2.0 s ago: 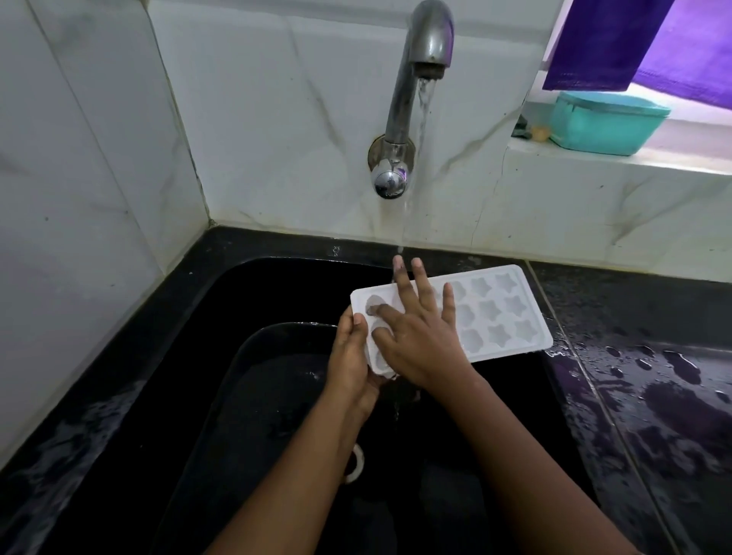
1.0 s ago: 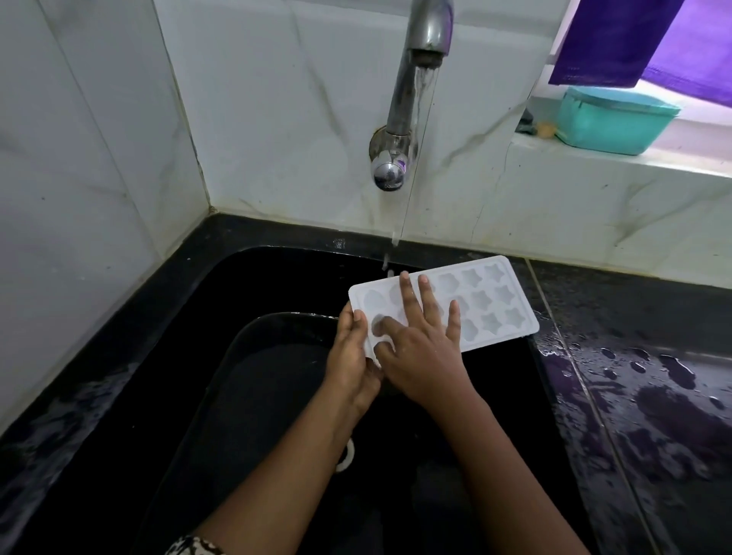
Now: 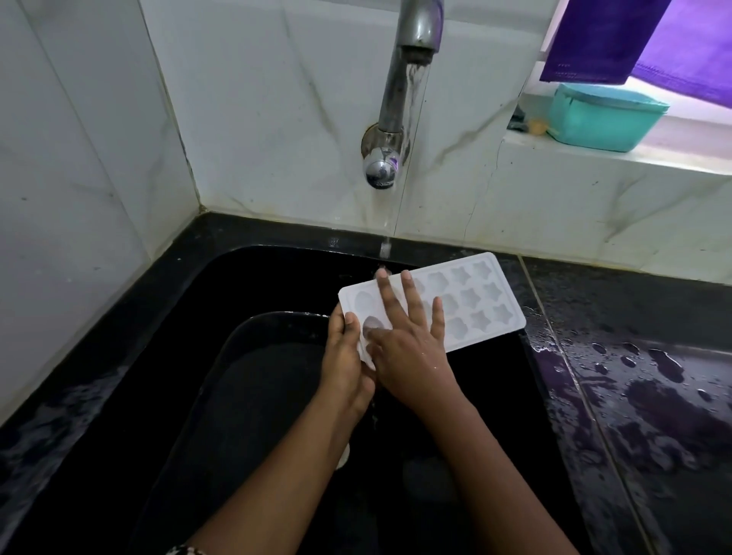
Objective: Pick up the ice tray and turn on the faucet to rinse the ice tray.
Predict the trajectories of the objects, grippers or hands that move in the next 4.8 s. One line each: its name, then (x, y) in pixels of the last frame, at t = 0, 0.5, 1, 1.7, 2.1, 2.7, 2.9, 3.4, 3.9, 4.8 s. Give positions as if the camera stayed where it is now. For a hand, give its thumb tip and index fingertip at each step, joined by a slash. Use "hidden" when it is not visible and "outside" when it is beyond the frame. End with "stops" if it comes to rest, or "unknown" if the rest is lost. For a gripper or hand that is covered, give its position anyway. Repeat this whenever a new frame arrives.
white ice tray: (432, 310) (440, 312) (432, 308) (412, 294) (414, 291) (412, 297) (408, 299) (412, 299) (413, 297) (385, 314)
left hand: (352, 311)/(358, 291) (351, 311)/(358, 293) (348, 312)/(354, 293) (331, 308)/(335, 289) (334, 308)/(338, 290) (334, 310)/(337, 291) (331, 311)/(335, 292) (331, 309)/(336, 293) (334, 312)/(341, 294) (305, 303)/(314, 290)
right hand: (365, 338)/(365, 340) (367, 344)/(376, 345) (370, 341)/(369, 334) (374, 346)/(369, 340) (362, 362)/(367, 357) (365, 354)/(365, 356) (357, 351)/(362, 364) (361, 367)/(369, 367) (365, 362)/(373, 362) (424, 307)/(454, 277)

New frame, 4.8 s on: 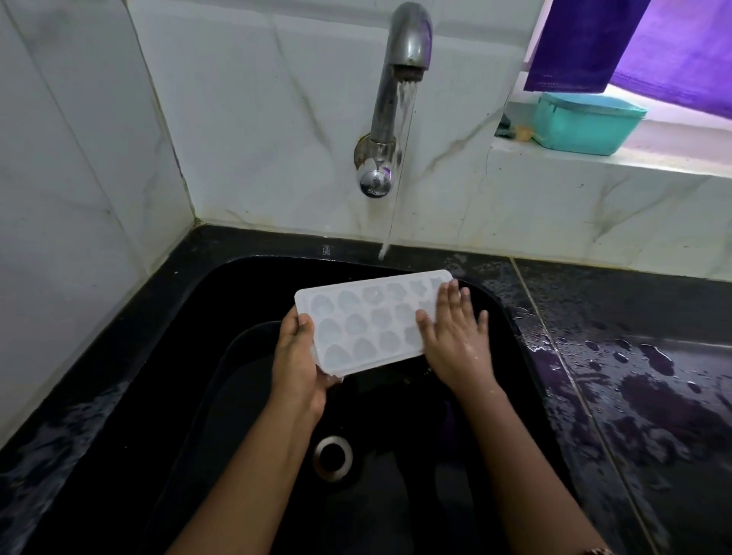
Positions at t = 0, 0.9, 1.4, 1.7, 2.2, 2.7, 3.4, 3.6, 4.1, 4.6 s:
white ice tray: (383, 320) (374, 340) (354, 340) (345, 339) (369, 331) (389, 333) (423, 318) (424, 311) (411, 310) (298, 295)
left hand: (304, 313)/(313, 299) (302, 329)/(311, 317) (285, 323)/(295, 311) (272, 318)/(282, 305) (283, 331)/(299, 327) (307, 346)/(313, 340) (355, 368)/(348, 335) (363, 359)/(347, 312) (335, 338)/(319, 305) (224, 295)/(198, 262)
right hand: (421, 312)/(450, 282) (294, 345)/(297, 309) (305, 329)/(333, 298) (341, 329)/(346, 297) (438, 334)/(440, 313) (453, 325)/(460, 299) (493, 309)/(498, 287) (508, 313)/(513, 291) (490, 320)/(502, 301) (378, 354)/(379, 319)

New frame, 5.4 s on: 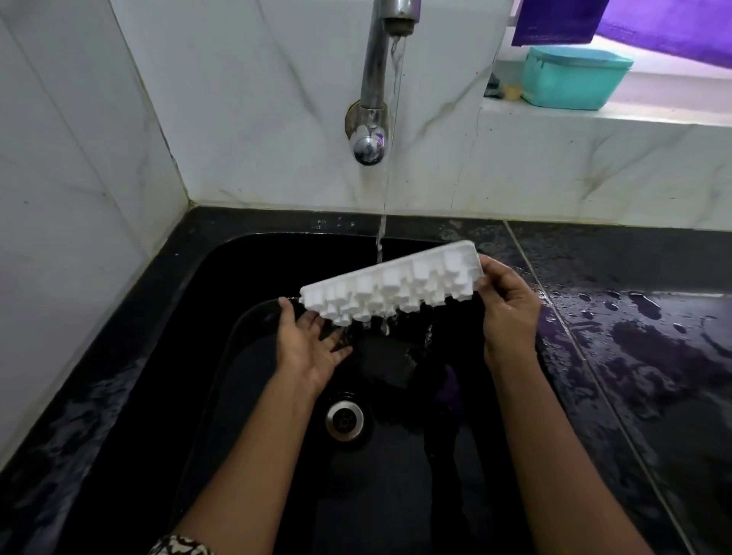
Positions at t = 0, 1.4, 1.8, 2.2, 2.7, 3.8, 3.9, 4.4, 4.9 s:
white ice tray: (392, 284) (356, 273) (362, 280) (315, 294) (318, 286) (353, 284) (354, 285) (356, 321) (357, 332)
left hand: (289, 297)/(323, 304) (291, 295)/(295, 288) (289, 292)/(286, 279) (249, 307)/(244, 292) (247, 298)/(243, 285) (252, 269)/(253, 251) (275, 278)/(263, 260) (290, 304)/(281, 303) (298, 315)/(279, 319)
right hand: (471, 276)/(471, 256) (418, 268)/(423, 255) (441, 272)/(445, 276) (355, 115)/(353, 152) (398, 230)/(403, 242) (428, 278)/(441, 264) (425, 286)/(441, 268) (415, 305)/(437, 302) (419, 312)/(444, 318)

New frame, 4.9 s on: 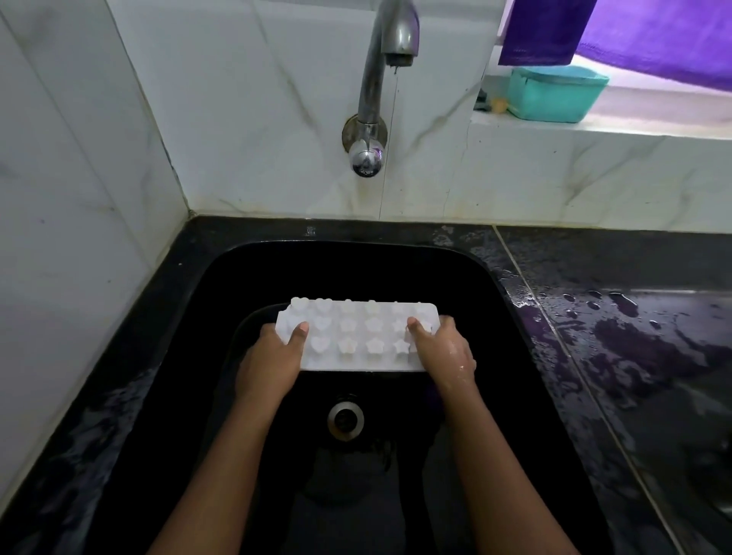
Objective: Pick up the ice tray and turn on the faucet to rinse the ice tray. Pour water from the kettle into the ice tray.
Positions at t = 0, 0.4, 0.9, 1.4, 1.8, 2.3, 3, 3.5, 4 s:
white ice tray: (358, 335) (374, 242) (455, 289) (601, 366) (593, 449) (656, 434) (668, 389) (611, 401) (720, 411)
left hand: (301, 321)/(282, 325) (285, 257)/(249, 225) (349, 240)/(349, 262) (513, 333)/(525, 318) (528, 352)/(480, 356) (559, 391)/(582, 387) (625, 413)/(569, 379) (664, 331)/(681, 340) outside
right hand: (416, 315)/(439, 320) (470, 259)/(511, 226) (572, 306)/(590, 271) outside outside outside outside outside outside

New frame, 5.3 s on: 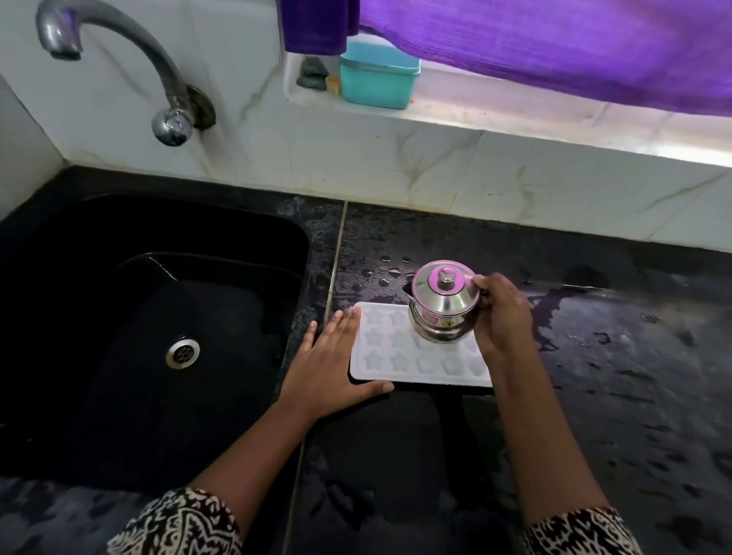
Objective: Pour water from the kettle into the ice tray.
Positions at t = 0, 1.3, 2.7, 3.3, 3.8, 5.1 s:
small steel kettle with lid: (444, 300) (426, 283) (429, 282) (433, 281) (454, 279) (461, 285)
right hand: (473, 280)/(490, 294) (445, 257)/(459, 268) (445, 252)/(453, 262) (453, 254)/(458, 261) (481, 257)/(484, 257) (481, 257)/(486, 264)

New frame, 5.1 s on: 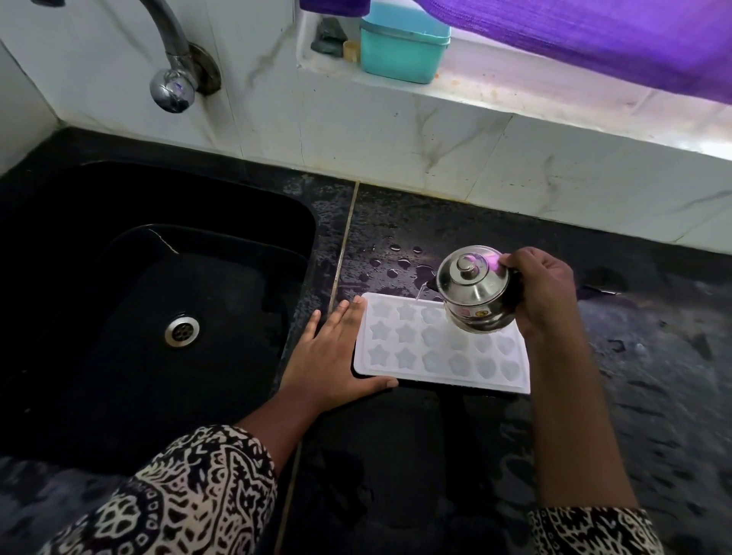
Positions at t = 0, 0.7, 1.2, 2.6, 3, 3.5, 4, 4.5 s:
small steel kettle with lid: (478, 288) (478, 287) (478, 286) (508, 295) (508, 294) (506, 294) stops
right hand: (501, 257)/(507, 266) (502, 256)/(507, 265) (502, 256)/(508, 265) (532, 267)/(536, 272) (534, 265)/(537, 270) (533, 266)/(536, 271) (530, 265)/(535, 270) (525, 263)/(532, 271)

